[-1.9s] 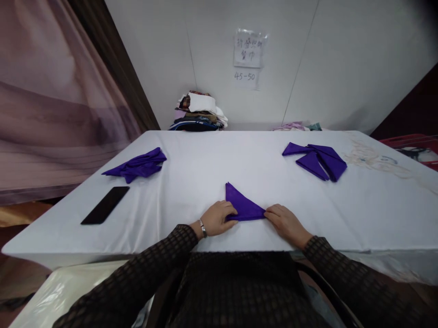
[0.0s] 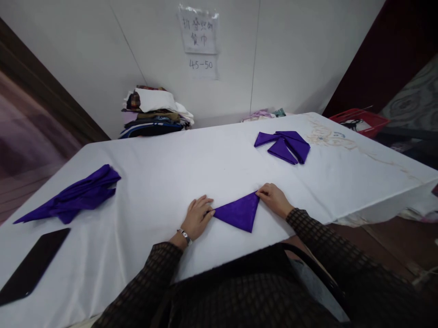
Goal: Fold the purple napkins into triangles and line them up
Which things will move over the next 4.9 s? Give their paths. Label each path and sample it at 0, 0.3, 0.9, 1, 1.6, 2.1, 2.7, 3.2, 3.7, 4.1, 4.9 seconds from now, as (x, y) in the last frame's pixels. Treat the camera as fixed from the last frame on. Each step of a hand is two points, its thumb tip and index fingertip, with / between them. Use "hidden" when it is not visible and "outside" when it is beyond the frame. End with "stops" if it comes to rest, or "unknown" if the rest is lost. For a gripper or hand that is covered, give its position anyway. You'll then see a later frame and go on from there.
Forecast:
left hand: (212, 212)/(213, 214) (212, 209)/(214, 214) (215, 208)/(214, 214) (215, 209)/(214, 215) (214, 208)/(212, 215) (213, 208)/(212, 214) (209, 208)/(210, 205) (211, 204)/(216, 197) (242, 222)/(239, 202) (242, 221)/(238, 201) (239, 220)/(241, 202)
right hand: (258, 193)/(257, 196) (260, 192)/(259, 195) (260, 192)/(256, 192) (260, 192)/(256, 192) (260, 192)/(256, 193) (259, 192)/(256, 193) (258, 192)/(255, 193) (258, 192)/(254, 193) (258, 192)/(254, 193) (259, 192)/(255, 193) (232, 220)/(227, 206)

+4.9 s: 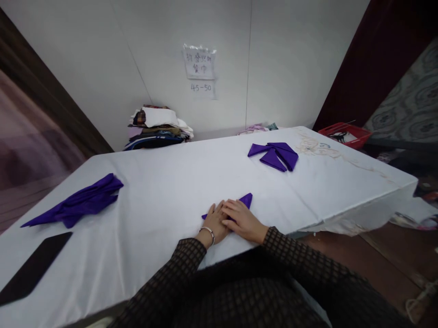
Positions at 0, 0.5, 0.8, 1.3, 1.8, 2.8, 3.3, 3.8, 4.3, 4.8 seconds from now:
left hand: (233, 223)/(234, 206) (237, 223)/(233, 205) (239, 223)/(234, 205) (236, 223)/(231, 203) (206, 221)/(207, 216) (235, 229)/(232, 209) (237, 232)/(232, 209) (236, 232)/(232, 209) stops
right hand: (225, 221)/(220, 209) (240, 210)/(239, 197) (242, 207)/(243, 195) (230, 215)/(231, 200) (230, 216)/(231, 201) (235, 208)/(233, 196) (246, 196)/(248, 185) (233, 207)/(233, 194) (247, 200)/(244, 189) (252, 211)/(251, 203)

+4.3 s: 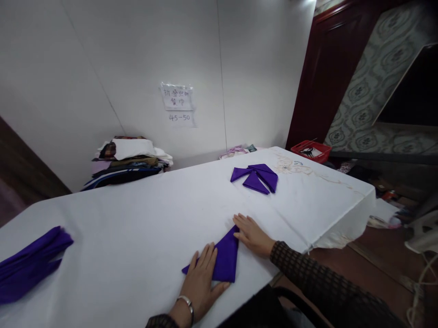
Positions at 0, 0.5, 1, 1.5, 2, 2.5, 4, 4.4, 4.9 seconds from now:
purple napkin folded into a triangle: (223, 258) (222, 260) (222, 258) (222, 258) (223, 250) (222, 208) (225, 183) (222, 183) (218, 190)
left hand: (225, 283)/(220, 250) (224, 283)/(219, 249) (223, 280)/(219, 249) (225, 281)/(220, 249) (207, 268)/(220, 241) (206, 219)/(211, 202) (213, 224)/(216, 221) (212, 222)/(215, 219) (203, 189)/(209, 191)
right hand: (235, 237)/(231, 222) (242, 249)/(240, 238) (227, 245)/(228, 253) (229, 251)/(225, 244) (232, 245)/(227, 235) (229, 209)/(228, 202) (228, 184)/(226, 182) (222, 186)/(224, 185) (225, 191)/(225, 188)

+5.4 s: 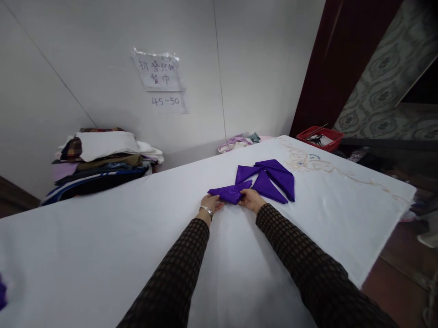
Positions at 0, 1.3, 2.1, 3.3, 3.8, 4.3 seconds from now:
purple napkin folded into a triangle: (230, 193) (229, 207) (224, 200) (227, 176) (227, 178) (227, 181)
left hand: (220, 194)/(218, 193) (220, 194)/(210, 188) (223, 188)/(213, 180) (215, 203)/(215, 193) (215, 234)/(218, 223) (217, 239)/(222, 231)
right hand: (240, 193)/(239, 188) (245, 218)/(244, 220) (233, 211)/(228, 203) (225, 192)/(224, 181) (232, 190)/(229, 183) (237, 170)/(230, 165)

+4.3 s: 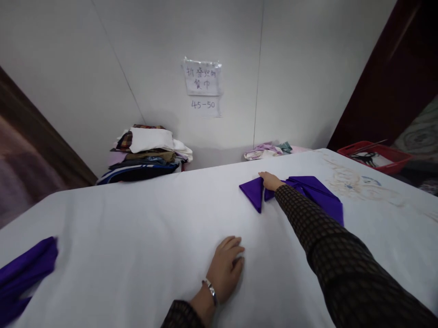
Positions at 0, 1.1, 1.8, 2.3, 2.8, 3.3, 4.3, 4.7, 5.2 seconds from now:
left hand: (239, 259)/(245, 251) (239, 260)/(245, 252) (240, 259)/(246, 253) (240, 259)/(247, 253) (240, 258)/(247, 253) (240, 259)/(247, 253) (240, 252)/(246, 247) (221, 325)/(230, 298) outside
right hand: (266, 181)/(258, 174) (267, 178)/(263, 177) (269, 182)/(260, 181) (268, 184)/(260, 181) (265, 190)/(257, 186) (265, 208)/(255, 204) (264, 327)/(251, 297) (262, 326)/(251, 297) outside

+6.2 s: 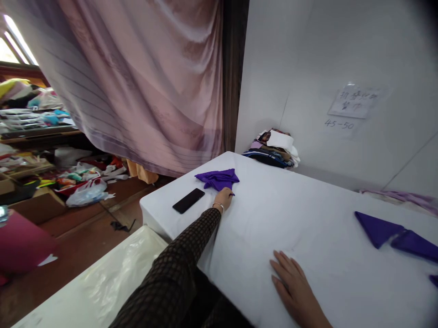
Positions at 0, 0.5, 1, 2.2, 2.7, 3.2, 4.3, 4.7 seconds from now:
loosely folded purple napkin: (218, 177) (218, 179) (217, 179) (275, 226) (275, 227) (279, 228) (288, 238) (289, 241)
left hand: (231, 194)/(233, 195) (224, 179)/(224, 175) (226, 178)/(227, 170) (285, 243)/(288, 225) (292, 261)/(295, 256) (298, 249)/(295, 255) (286, 258)/(276, 260) (289, 264)/(280, 263)

